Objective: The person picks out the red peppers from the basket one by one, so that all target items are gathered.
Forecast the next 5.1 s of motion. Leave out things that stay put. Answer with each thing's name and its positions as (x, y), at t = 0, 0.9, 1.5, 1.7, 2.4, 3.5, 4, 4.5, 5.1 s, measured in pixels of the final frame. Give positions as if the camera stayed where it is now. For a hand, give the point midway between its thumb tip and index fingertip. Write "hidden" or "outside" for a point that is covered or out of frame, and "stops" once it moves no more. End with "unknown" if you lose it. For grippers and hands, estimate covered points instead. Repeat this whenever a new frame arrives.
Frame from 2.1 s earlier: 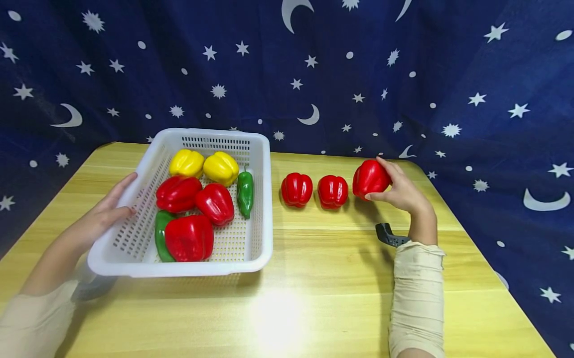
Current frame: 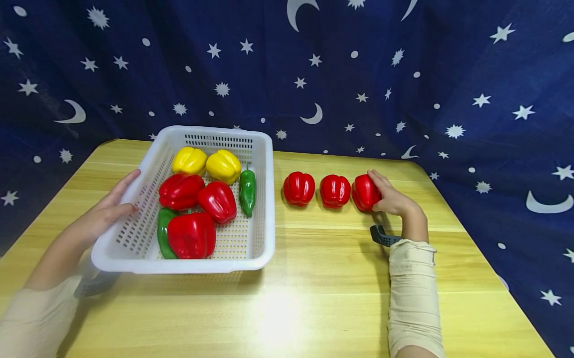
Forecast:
right hand: (379, 191) (377, 180) (368, 173) (358, 171) (300, 172) (222, 200) (222, 208) (224, 211) (225, 213)

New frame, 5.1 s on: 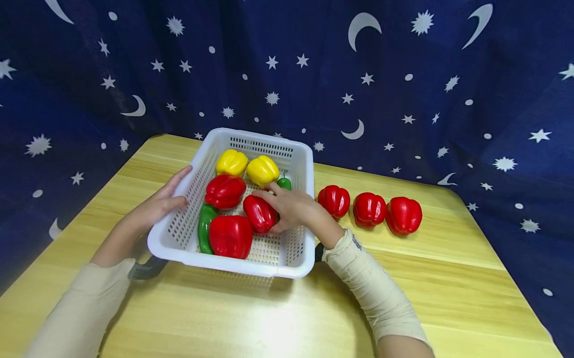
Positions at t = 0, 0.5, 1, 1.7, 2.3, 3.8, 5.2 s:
red bell pepper: (260, 213) (261, 213) (263, 205) (298, 205) (346, 217) (348, 243) (338, 260)
right hand: (265, 216) (265, 215) (266, 207) (304, 207) (353, 221) (350, 244) (357, 227)

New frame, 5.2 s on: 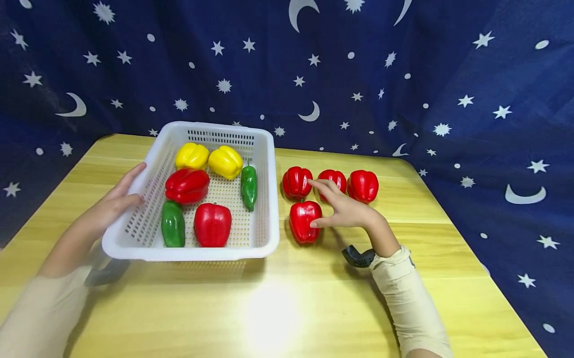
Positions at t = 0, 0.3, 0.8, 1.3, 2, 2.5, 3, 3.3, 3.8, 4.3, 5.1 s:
red bell pepper: (213, 225) (213, 225) (213, 225) (213, 225) (213, 225) (202, 225) (192, 224) (192, 223) (205, 198) (226, 185) (261, 172)
right hand: (316, 204) (310, 192) (280, 176) (228, 179) (204, 210) (204, 225) (193, 226) (193, 224) (204, 199) (226, 187) (268, 171)

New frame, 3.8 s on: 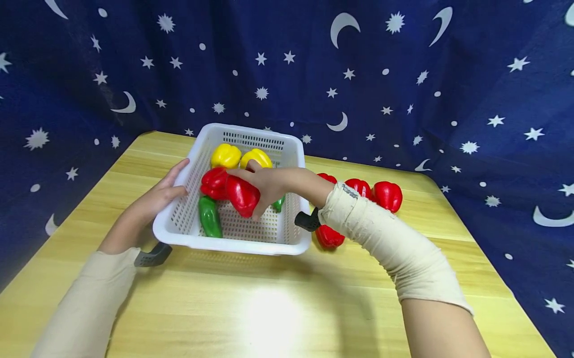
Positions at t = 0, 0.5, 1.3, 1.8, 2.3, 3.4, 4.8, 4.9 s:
red bell pepper: (243, 195) (263, 185) (296, 174) (317, 174) (347, 176) (378, 210) (368, 226) (369, 226)
right hand: (244, 196) (265, 186) (305, 174) (327, 175) (357, 178) (387, 212) (377, 225) (378, 226)

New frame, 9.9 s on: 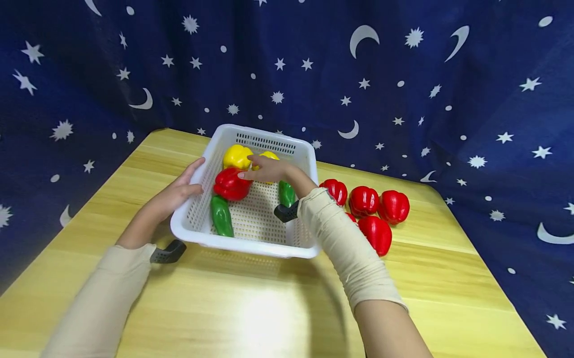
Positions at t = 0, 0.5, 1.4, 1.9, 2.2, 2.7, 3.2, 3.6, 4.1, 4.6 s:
red bell pepper: (232, 185) (228, 185) (230, 183) (247, 174) (263, 174) (293, 172) (320, 176) (337, 183) (372, 193) (401, 202)
right hand: (247, 164) (230, 183) (232, 175) (248, 167) (267, 169) (300, 167) (329, 172) (348, 182) (383, 191) (415, 202)

